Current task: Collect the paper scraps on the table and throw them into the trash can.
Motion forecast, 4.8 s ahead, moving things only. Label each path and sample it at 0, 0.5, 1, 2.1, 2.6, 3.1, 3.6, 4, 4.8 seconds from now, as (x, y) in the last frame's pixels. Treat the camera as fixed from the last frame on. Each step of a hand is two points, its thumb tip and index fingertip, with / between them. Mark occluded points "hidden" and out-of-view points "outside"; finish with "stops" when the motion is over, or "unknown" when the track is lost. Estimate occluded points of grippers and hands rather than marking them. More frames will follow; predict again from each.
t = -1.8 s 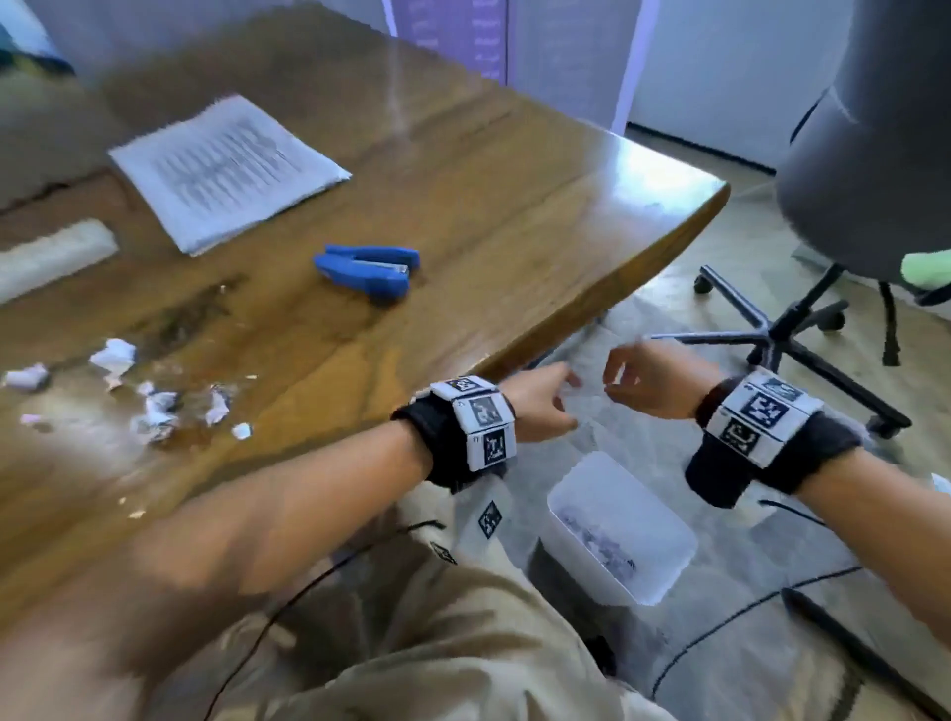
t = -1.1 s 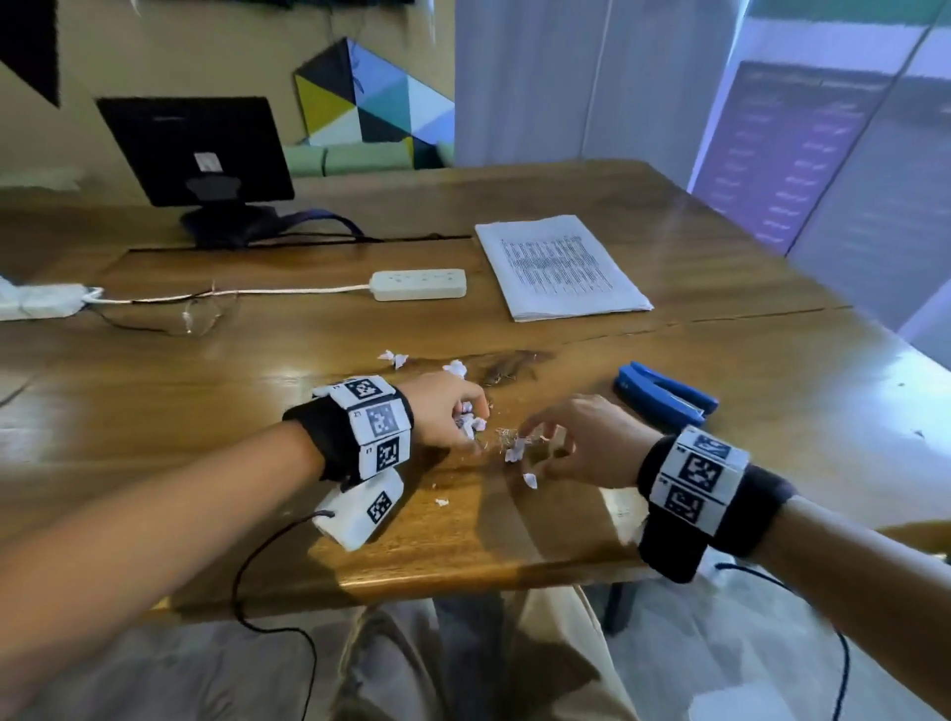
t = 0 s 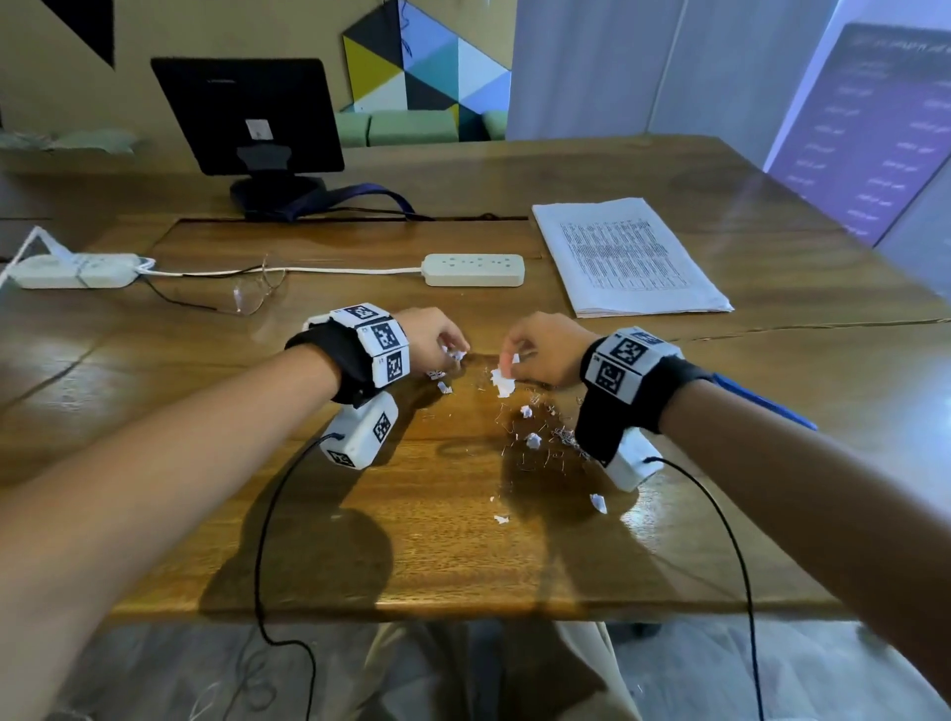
crumpled white paper scrap: (502, 382) (506, 383) (524, 359) (538, 435) (562, 422) (865, 571) outside hidden hidden
crumpled white paper scrap: (455, 357) (446, 373) (461, 384) hidden hidden hidden hidden hidden hidden
left hand: (462, 369)/(470, 348) (457, 391)/(458, 378) (467, 390)/(466, 380) (478, 415)/(471, 409) (506, 409)/(503, 407) (781, 537)/(783, 534) outside outside outside
right hand: (505, 372)/(503, 373) (494, 393)/(483, 391) (513, 375)/(507, 374) (540, 450)/(527, 430) (561, 443)/(551, 428) (848, 593)/(836, 581) outside outside outside

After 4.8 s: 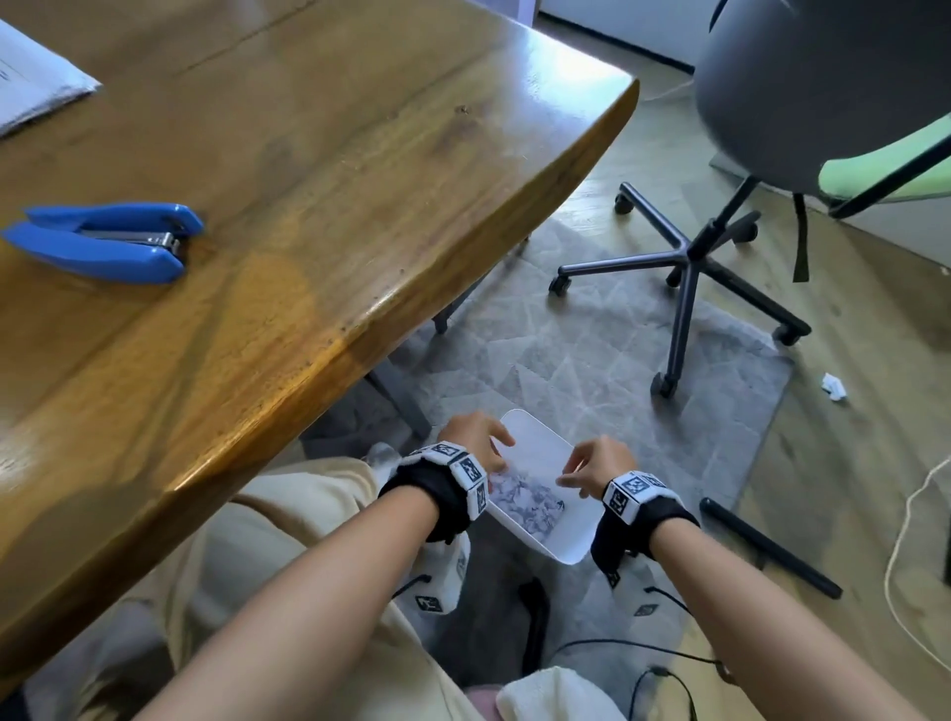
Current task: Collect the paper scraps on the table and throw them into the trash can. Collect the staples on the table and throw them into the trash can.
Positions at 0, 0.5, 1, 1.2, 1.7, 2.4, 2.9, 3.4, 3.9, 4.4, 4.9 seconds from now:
left hand: (502, 466)/(508, 449) (497, 443)/(511, 412) outside/(37, 442) outside outside outside outside outside outside outside outside
right hand: (560, 483)/(569, 481) (535, 447)/(515, 443) (219, 362)/(214, 382) (24, 428)/(30, 415) outside outside outside outside outside outside outside

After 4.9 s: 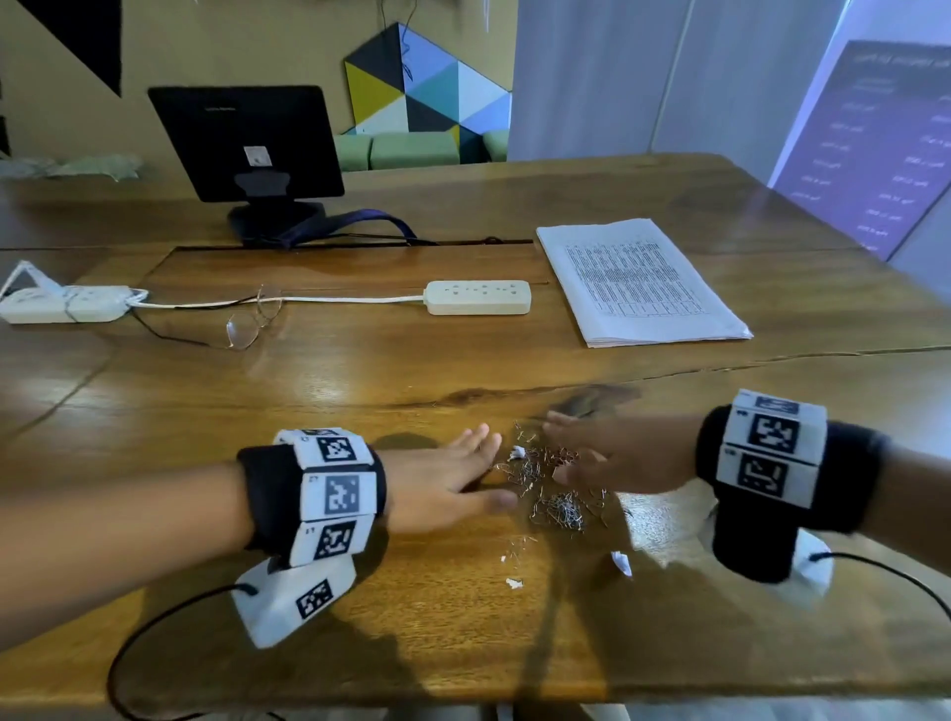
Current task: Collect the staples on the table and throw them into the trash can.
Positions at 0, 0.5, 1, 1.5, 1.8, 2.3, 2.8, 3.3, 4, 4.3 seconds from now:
bunch of loose metal staples: (554, 498) (555, 508) (550, 500) (556, 500) (555, 501) (558, 508) (551, 479) (550, 475) stops
small white paper scrap: (621, 563) (621, 563) (621, 563) (597, 577) (574, 570) stops
left hand: (518, 504)/(500, 432) (439, 443)/(424, 394) (513, 508)/(498, 456) (478, 533)/(427, 451) (561, 535)/(519, 453) (493, 601)/(493, 630) (553, 510)/(555, 528) (478, 504)/(478, 537) (498, 429)/(503, 443) (513, 465)/(526, 456)
right hand: (550, 471)/(539, 419) (499, 477)/(489, 409) (562, 512)/(535, 443) (598, 566)/(619, 448) (545, 542)/(572, 440) (663, 563)/(655, 598) (568, 511)/(571, 544) (618, 565)/(610, 597) (627, 447)/(623, 461) (601, 457)/(602, 471)

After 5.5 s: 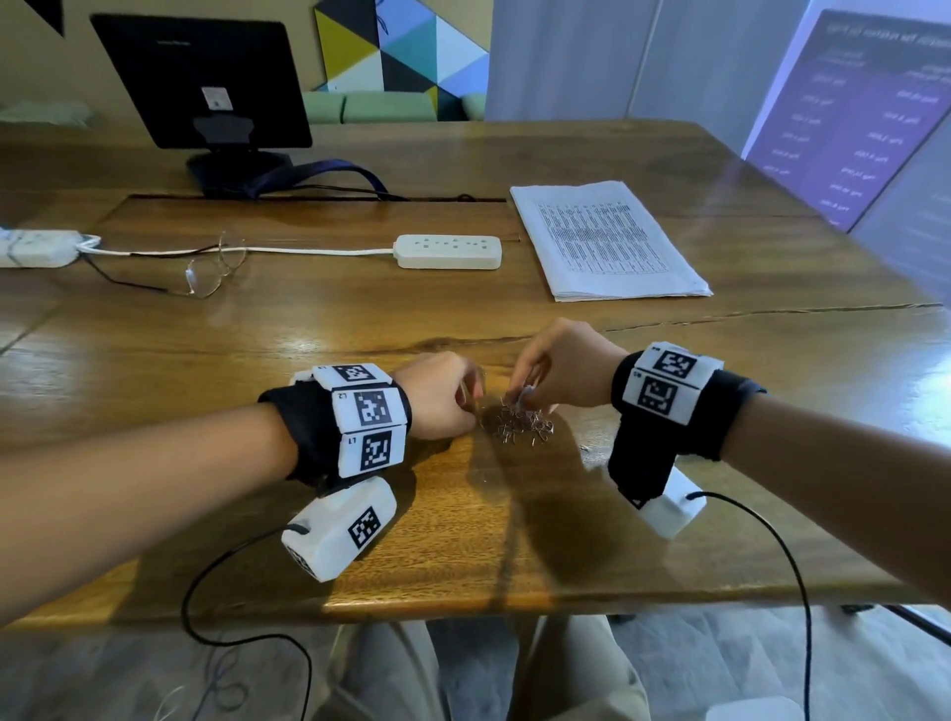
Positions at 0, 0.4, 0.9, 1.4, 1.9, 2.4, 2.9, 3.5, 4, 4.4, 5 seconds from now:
bunch of loose metal staples: (522, 422) (538, 419) (545, 418) (540, 426) (546, 428) (557, 422) (539, 427) (537, 411) (684, 410) outside hidden
left hand: (476, 414)/(481, 396) (534, 417)/(531, 397) (521, 382)/(543, 381) (492, 403)/(501, 394) (553, 442)/(549, 399) (546, 431)/(558, 428) (537, 416)/(547, 419) (536, 404)/(547, 405) (678, 410)/(693, 402) (940, 665)/outside outside
right hand: (515, 401)/(514, 397) (547, 382)/(546, 376) (580, 379)/(578, 375) (589, 388)/(588, 382) (584, 395)/(582, 388) (592, 389)/(592, 383) (588, 380)/(590, 372) (598, 391)/(597, 384) (762, 434)/(770, 423) outside outside

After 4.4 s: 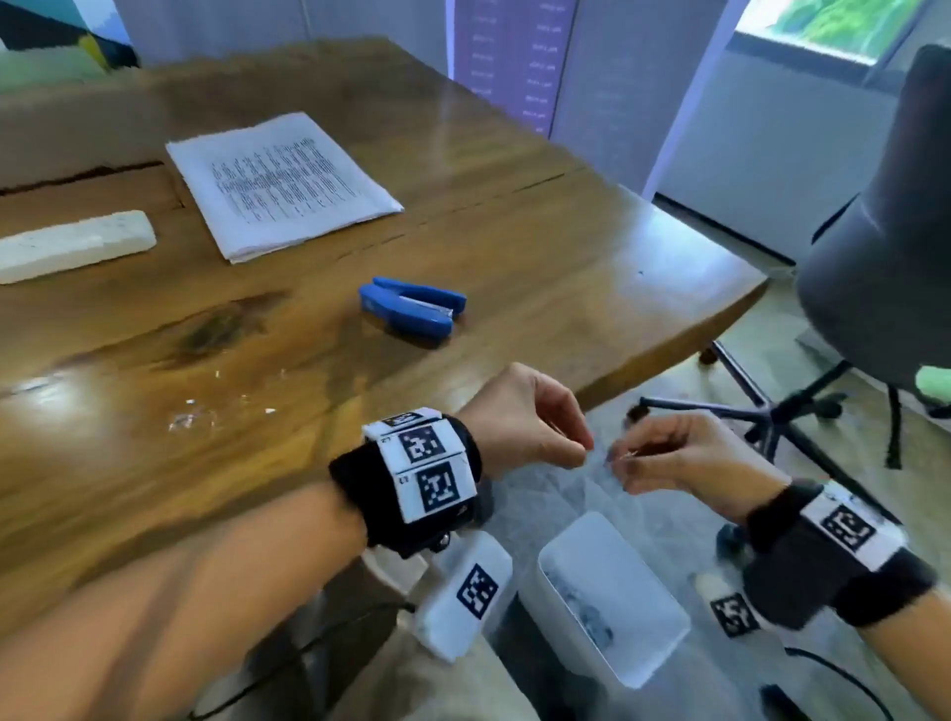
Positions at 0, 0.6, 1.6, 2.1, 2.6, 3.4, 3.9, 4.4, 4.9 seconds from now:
blue stapler: (412, 306) (412, 306) (412, 306) (412, 306) (382, 309) (320, 309) (222, 307) stops
small bunch of metal staples: (201, 415) (201, 415) (201, 415) (201, 415) (201, 415) (201, 415) (175, 421) (187, 426) (181, 430)
left hand: (570, 457)/(584, 449) (635, 528)/(642, 523) (625, 537)/(604, 537) (594, 502)/(618, 495) (196, 380)/(219, 363) (124, 452)/(58, 367) (194, 484)/(180, 371) (201, 475)/(182, 375) (62, 500)/(76, 521)
right hand: (604, 473)/(610, 461) (640, 588)/(629, 574) (648, 560)/(642, 570) (591, 416)/(587, 413) (398, 328)/(381, 295) (362, 320)/(378, 278) (174, 498)/(190, 380) (185, 488)/(194, 380) (310, 360)/(321, 394)

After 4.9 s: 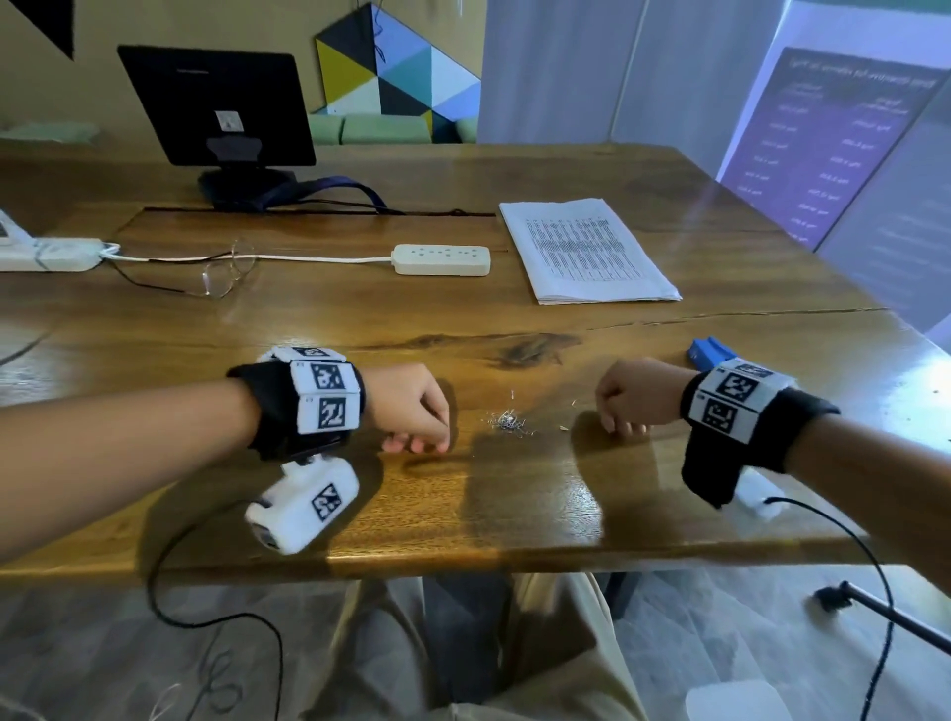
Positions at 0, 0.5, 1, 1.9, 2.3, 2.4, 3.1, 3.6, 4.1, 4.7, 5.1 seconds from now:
small bunch of metal staples: (510, 422) (510, 422) (520, 416) (521, 428) (525, 429) (519, 417) hidden hidden (525, 431) (535, 432) (544, 433)
left hand: (440, 433)/(443, 451) (462, 385)/(474, 400) (495, 388)/(500, 400) (464, 451)/(474, 421) (499, 454)/(493, 433) (500, 442)/(495, 428) (482, 433)/(478, 413) (487, 438)/(479, 415) (495, 433)/(492, 419) (532, 439)/(517, 403) (542, 439)/(546, 416)
right hand: (613, 404)/(615, 434) (581, 389)/(584, 408) (554, 410)/(560, 405) (541, 428)/(501, 407) (527, 420)/(532, 424) (513, 421)/(509, 423) (521, 426)/(494, 427) (516, 427)/(504, 427) (523, 417)/(524, 411) (561, 405)/(563, 400) (566, 405)/(565, 403)

